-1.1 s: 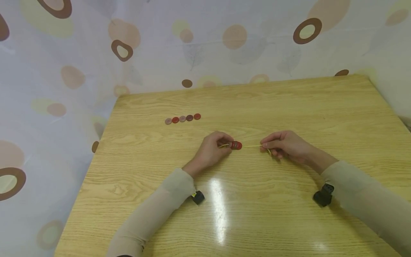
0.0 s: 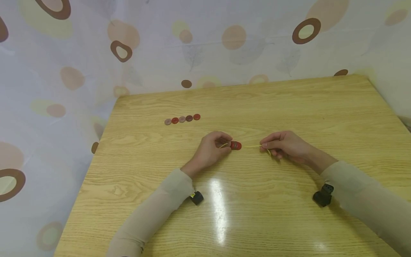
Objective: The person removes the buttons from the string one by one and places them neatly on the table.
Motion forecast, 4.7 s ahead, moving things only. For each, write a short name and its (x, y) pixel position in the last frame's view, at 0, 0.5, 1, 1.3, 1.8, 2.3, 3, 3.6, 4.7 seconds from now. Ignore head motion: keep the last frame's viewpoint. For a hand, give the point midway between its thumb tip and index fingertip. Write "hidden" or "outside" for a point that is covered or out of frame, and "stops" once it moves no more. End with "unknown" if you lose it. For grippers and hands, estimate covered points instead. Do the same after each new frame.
pale mauve button: (229, 144) (229, 144) (228, 145) (227, 145) (225, 145) (224, 145) (221, 145) (218, 144) (213, 144)
left hand: (235, 144) (234, 144) (233, 144) (232, 145) (231, 144) (229, 144) (226, 144) (223, 144) (219, 144)

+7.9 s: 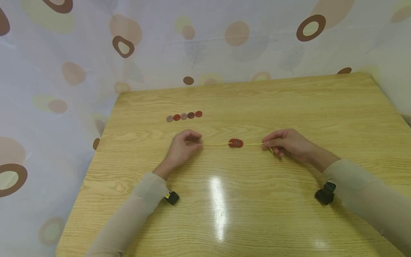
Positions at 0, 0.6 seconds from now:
pale mauve button: (200, 141) (207, 124)
left hand: (206, 141) (212, 125)

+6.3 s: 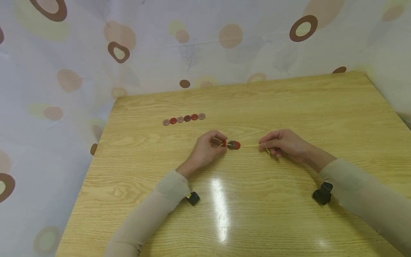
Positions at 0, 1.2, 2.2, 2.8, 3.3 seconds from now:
red button: (224, 143) (220, 143) (216, 144) (213, 145) (211, 144)
left hand: (230, 144) (227, 144) (223, 145) (220, 145) (218, 145)

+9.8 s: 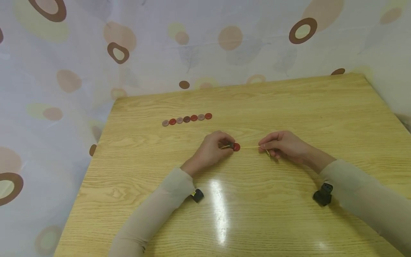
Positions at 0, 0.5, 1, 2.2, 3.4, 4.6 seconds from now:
dark brown button: (231, 146) (231, 145) (228, 146) (223, 146) (217, 146) (210, 147)
left hand: (238, 146) (236, 146) (235, 146) (230, 146) (223, 146) (216, 147)

